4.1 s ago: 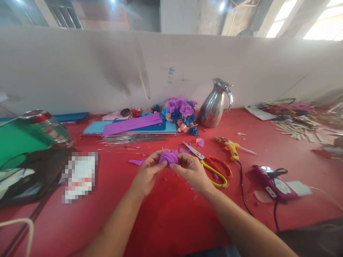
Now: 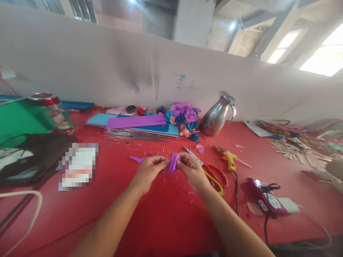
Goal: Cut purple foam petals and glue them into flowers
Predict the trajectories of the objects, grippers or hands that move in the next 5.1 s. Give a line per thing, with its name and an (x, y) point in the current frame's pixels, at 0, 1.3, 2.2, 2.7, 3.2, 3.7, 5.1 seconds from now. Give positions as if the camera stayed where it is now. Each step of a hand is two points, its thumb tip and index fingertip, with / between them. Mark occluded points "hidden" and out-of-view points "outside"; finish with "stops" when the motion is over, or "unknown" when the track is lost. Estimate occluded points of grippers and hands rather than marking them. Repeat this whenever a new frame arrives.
purple foam petal: (174, 162) (178, 171) (176, 163) (176, 163) (174, 165) (177, 170) (161, 158)
left hand: (172, 160)/(171, 165) (175, 173)/(176, 173) (172, 164)/(173, 165) (174, 167)/(172, 166) (171, 159)/(171, 156) (173, 170)/(175, 169) (160, 156)/(160, 158)
right hand: (177, 161)/(176, 160) (178, 170)/(177, 165) (180, 162)/(182, 160) (180, 163)/(182, 159) (177, 163)/(178, 160) (180, 167)/(177, 158) (172, 170)/(167, 157)

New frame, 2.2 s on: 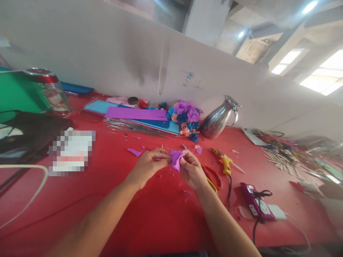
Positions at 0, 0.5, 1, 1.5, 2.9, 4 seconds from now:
purple foam petal: (176, 160) (176, 160) (174, 161) (177, 166) (161, 153) (119, 151)
pointed purple foam scrap: (135, 152) (135, 152) (135, 152) (135, 152) (135, 152) (161, 160)
left hand: (173, 160)/(174, 162) (174, 163)/(172, 163) (172, 155)/(172, 152) (174, 166)/(175, 165) (160, 151)/(160, 153) (155, 160)/(166, 151)
right hand: (180, 159)/(182, 157) (180, 160)/(182, 157) (177, 159)/(178, 157) (180, 164)/(177, 155) (170, 166)/(167, 153) (175, 165)/(172, 161)

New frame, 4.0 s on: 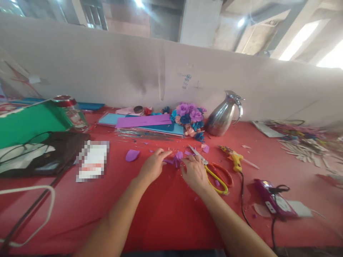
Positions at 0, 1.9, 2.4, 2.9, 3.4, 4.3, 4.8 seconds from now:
long purple foam strip: (144, 121) (144, 121) (144, 121) (146, 121) (160, 160) (176, 165) (176, 166)
yellow and red handled scissors: (211, 168) (211, 168) (211, 168) (211, 168) (211, 168) (214, 172) (205, 181)
left hand: (163, 162)/(172, 153) (108, 193)/(121, 187) (118, 128)/(116, 127) (130, 125)/(124, 123) (143, 177)/(140, 172) (143, 170)/(149, 164) (147, 177)/(149, 166)
right hand: (183, 165)/(180, 161) (173, 168)/(170, 169) (169, 172)/(164, 174) (171, 171)/(164, 173) (180, 152)/(176, 158) (222, 178)/(216, 167) unknown

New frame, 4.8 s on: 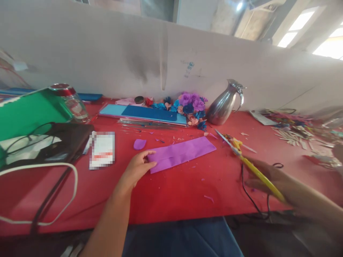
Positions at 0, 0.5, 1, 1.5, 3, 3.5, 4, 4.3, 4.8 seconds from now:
yellow and red handled scissors: (208, 164) (198, 174) (183, 190) (182, 190) hidden (180, 182) (179, 179) (177, 176) (176, 175)

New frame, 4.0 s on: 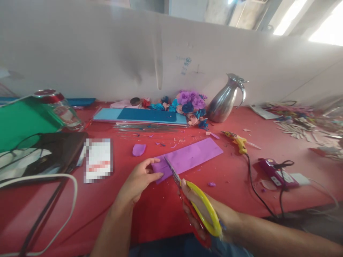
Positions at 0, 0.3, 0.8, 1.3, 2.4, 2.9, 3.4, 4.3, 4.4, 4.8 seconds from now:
long purple foam strip: (188, 157) (187, 156) (187, 157) (196, 155) (195, 152) (156, 120) stops
yellow and red handled scissors: (186, 188) (183, 185) (182, 184) (200, 193) (248, 170) (239, 167) (217, 149) (204, 148) (206, 149) (209, 148)
small rectangular purple foam piece: hidden hidden hidden (151, 165) (154, 175) (154, 175) (155, 174) (173, 149) (175, 150) (183, 152)
left hand: (164, 173)/(160, 161) (164, 172)/(160, 161) (163, 172)/(159, 160) (149, 163)/(150, 162) (169, 146)/(170, 144) (135, 109)/(128, 97) (154, 167)/(156, 162) (170, 151)/(166, 146) (171, 151)/(168, 146) (181, 154)/(177, 149)
right hand: (184, 182)/(185, 212) (181, 179)/(180, 203) (178, 178)/(179, 196) (196, 191)/(195, 200) (238, 167)/(233, 166) (231, 169)/(227, 164) (207, 152)/(209, 144) (206, 153)/(202, 147) (207, 151)/(203, 144) (181, 154)/(182, 151)

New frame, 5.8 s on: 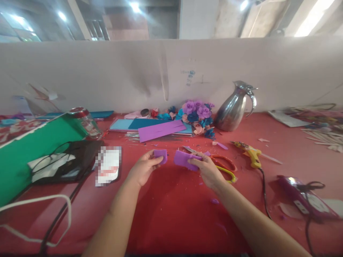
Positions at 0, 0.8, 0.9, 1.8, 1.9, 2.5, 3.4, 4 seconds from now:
purple foam petal: (160, 156) (178, 163) (178, 164) (161, 158) (152, 157) stops
yellow and red handled scissors: (212, 161) (212, 161) (212, 161) (212, 161) (212, 161) (212, 161) (204, 172) (187, 173)
small rectangular purple foam piece: (187, 161) (190, 164) (190, 165) (185, 163) (185, 163) (184, 160) (160, 143) (156, 142)
left hand: (164, 158)/(163, 153) (178, 163)/(179, 159) (178, 162)/(179, 158) (162, 157)/(158, 156) (154, 157)/(152, 152) (184, 160)/(181, 159) (158, 146)/(155, 147) (156, 145)/(153, 144)
right hand: (188, 160)/(190, 159) (186, 162)/(187, 161) (186, 163)/(187, 161) (186, 162)/(188, 160) (186, 163)/(187, 160) (190, 159)/(188, 158) (211, 193)/(199, 169) (193, 184)/(184, 176)

